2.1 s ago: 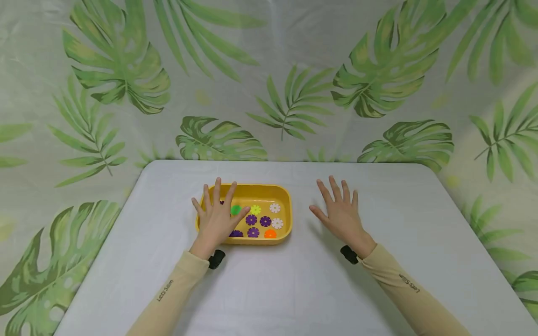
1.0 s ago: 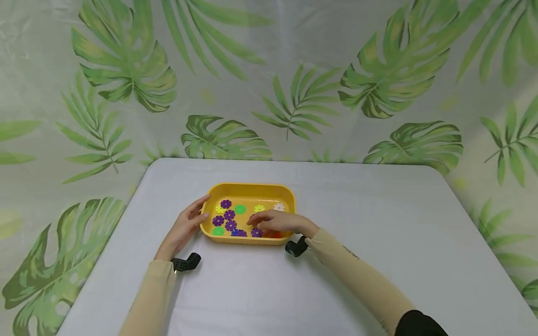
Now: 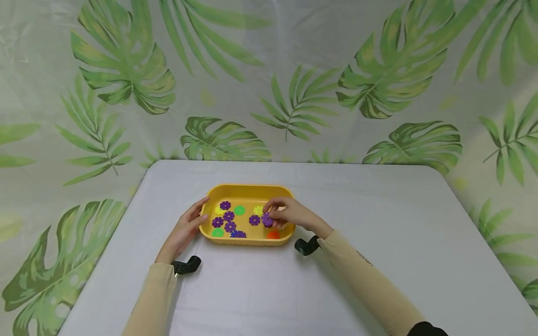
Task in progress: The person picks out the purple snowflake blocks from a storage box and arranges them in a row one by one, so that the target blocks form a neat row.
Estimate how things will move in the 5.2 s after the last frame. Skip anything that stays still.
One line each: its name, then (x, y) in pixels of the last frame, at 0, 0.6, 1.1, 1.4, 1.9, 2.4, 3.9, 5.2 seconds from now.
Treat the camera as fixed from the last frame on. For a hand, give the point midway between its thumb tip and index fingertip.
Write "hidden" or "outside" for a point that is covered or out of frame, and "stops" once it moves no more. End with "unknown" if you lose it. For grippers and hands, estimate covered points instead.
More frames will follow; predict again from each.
purple snowflake block: (267, 219) (311, 217) stops
purple snowflake block: (240, 234) (240, 234) (240, 234) (240, 234) (240, 233) (247, 229) hidden (330, 221)
right hand: (270, 213) (316, 211) (299, 201) (259, 214) (241, 231) (251, 224) (297, 200) (259, 214)

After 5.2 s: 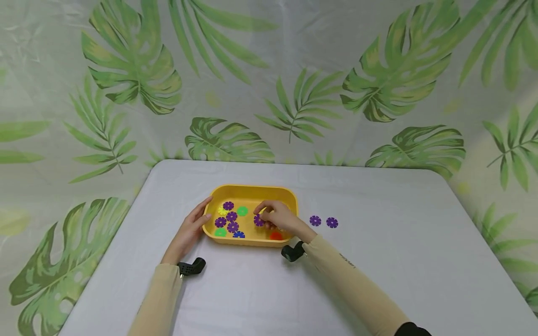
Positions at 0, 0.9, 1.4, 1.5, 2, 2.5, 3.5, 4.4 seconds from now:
purple snowflake block: (259, 220) (348, 223) stops
purple snowflake block: (271, 223) (271, 223) (271, 223) (271, 223) (271, 223) (269, 224) (266, 220) (368, 225)
right hand: (262, 215) (352, 217) (344, 208) (334, 203) (274, 207) (267, 214) (269, 214) (370, 218)

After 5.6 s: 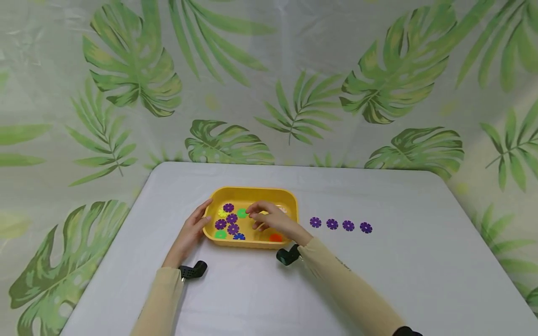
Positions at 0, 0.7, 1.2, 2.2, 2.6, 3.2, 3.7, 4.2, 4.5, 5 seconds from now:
purple snowflake block: (233, 229) (232, 230) (235, 230) (340, 216) (380, 229) stops
right hand: (254, 214) (232, 227) (236, 224) (343, 209) (383, 222) (363, 206) (281, 197) (238, 206) (233, 208) (233, 211)

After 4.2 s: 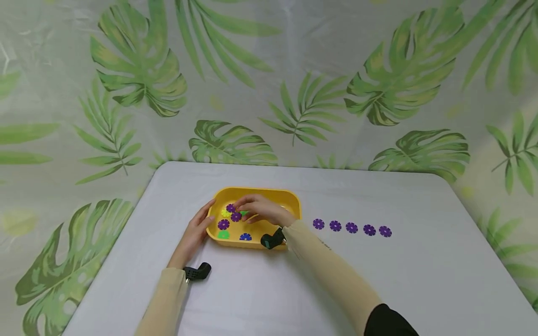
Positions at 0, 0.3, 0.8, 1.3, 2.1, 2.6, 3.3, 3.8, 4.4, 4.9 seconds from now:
purple snowflake block: (236, 217) (236, 217) (235, 216) (236, 218) (294, 203) (381, 224) (403, 234) stops
right hand: (241, 206) (237, 208) (236, 211) (241, 214) (297, 199) (381, 218) (391, 217) (301, 209) (233, 219) (224, 219)

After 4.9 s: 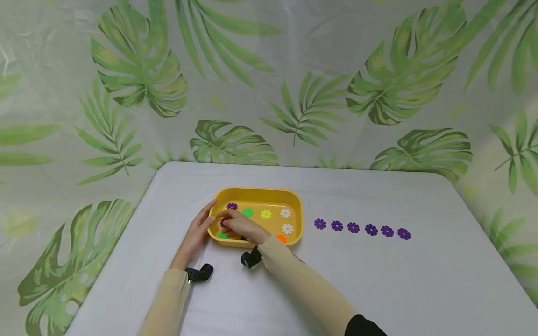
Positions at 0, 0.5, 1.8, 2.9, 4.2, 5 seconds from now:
purple snowflake block: (224, 224) (226, 226) (336, 210) (422, 237) stops
right hand: (224, 219) (227, 222) (340, 204) (426, 229) (245, 201) (237, 208)

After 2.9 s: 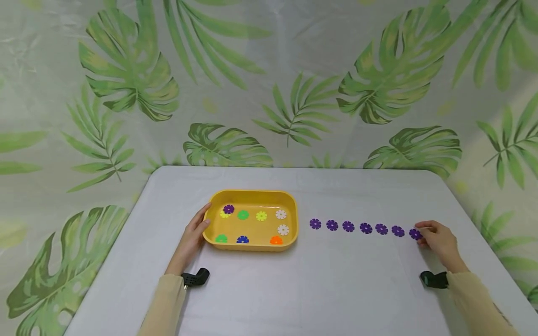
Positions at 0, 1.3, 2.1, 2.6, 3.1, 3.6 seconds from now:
purple snowflake block: (229, 209) (229, 209) (229, 215) (231, 217) (255, 210) (318, 204)
right hand: (419, 226) (240, 203) (232, 210) (233, 214) (257, 205) (320, 200)

